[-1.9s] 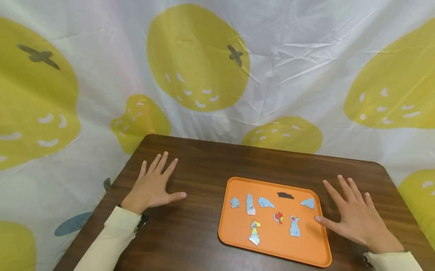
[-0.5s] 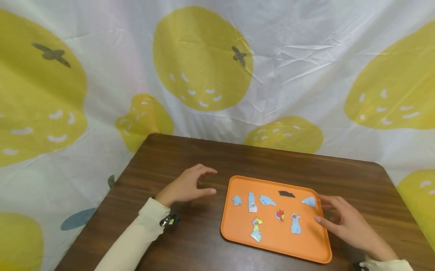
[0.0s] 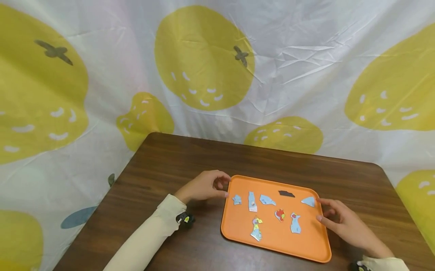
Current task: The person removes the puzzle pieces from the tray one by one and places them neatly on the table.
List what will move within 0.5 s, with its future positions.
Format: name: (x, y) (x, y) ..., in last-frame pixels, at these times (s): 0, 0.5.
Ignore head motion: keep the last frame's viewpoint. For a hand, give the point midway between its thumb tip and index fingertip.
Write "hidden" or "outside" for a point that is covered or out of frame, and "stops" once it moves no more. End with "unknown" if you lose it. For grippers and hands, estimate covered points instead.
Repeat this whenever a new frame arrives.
left hand: (232, 185) (239, 194)

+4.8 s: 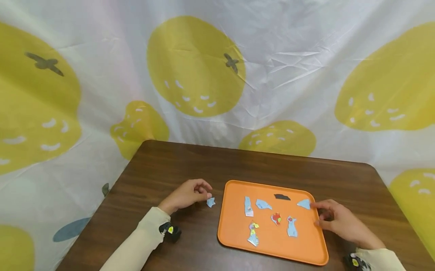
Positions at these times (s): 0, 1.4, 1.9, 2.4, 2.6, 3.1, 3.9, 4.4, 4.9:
long light blue puzzle piece with pink end: (248, 206) (248, 206) (248, 206) (248, 208) (248, 208) (248, 207) (247, 204) (230, 195) (214, 193)
left hand: (215, 190) (250, 199) (251, 200) (252, 199) (252, 199) (252, 202) (249, 197) (232, 189) (216, 186)

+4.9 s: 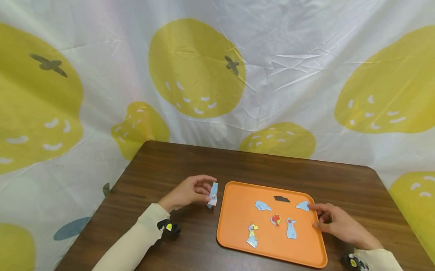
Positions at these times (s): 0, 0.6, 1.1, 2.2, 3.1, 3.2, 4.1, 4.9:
long light blue puzzle piece with pink end: (213, 194) (200, 192) (196, 195) (198, 198) stops
left hand: (216, 187) (203, 185) (199, 188) (202, 191) (210, 187) (213, 188) (245, 214) (255, 225)

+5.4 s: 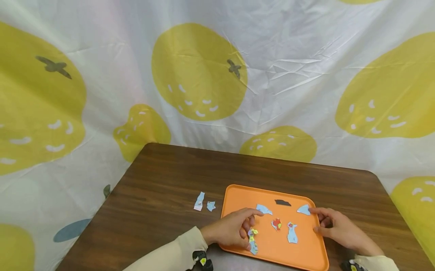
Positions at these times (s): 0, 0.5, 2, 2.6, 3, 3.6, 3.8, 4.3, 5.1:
yellow and light blue puzzle piece: (253, 242) (255, 240) (214, 202) (194, 196) (187, 196) stops
left hand: (258, 226) (257, 229) (217, 194) (198, 188) (191, 188) (191, 191) (191, 191) (190, 188) (206, 183)

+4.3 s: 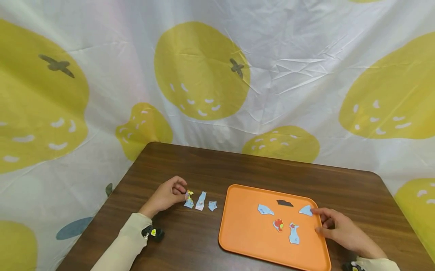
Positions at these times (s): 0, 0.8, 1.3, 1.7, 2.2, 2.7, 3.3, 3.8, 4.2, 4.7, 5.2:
tapered light blue puzzle piece with dark markings: (265, 210) (265, 210) (265, 210) (265, 210) (265, 210) (265, 210) (265, 207) (261, 199) (255, 198) (247, 197) (231, 193)
left hand: (191, 188) (207, 183) (228, 186) (249, 191) (264, 197) (266, 203) (267, 201) (264, 195) (258, 190) (249, 190) (234, 185)

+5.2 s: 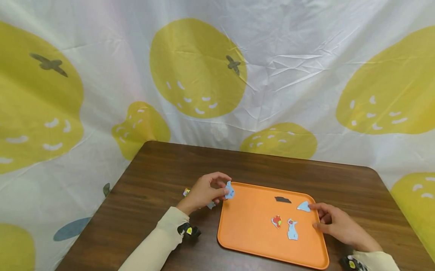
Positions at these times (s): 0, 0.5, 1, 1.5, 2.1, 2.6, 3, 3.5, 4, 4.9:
tapered light blue puzzle piece with dark markings: (229, 191) (212, 191) (192, 189) (178, 191) (175, 197) stops
left hand: (232, 183) (214, 183) (195, 181) (182, 183) (181, 188) (180, 190) (186, 183) (214, 180) (237, 178) (266, 180)

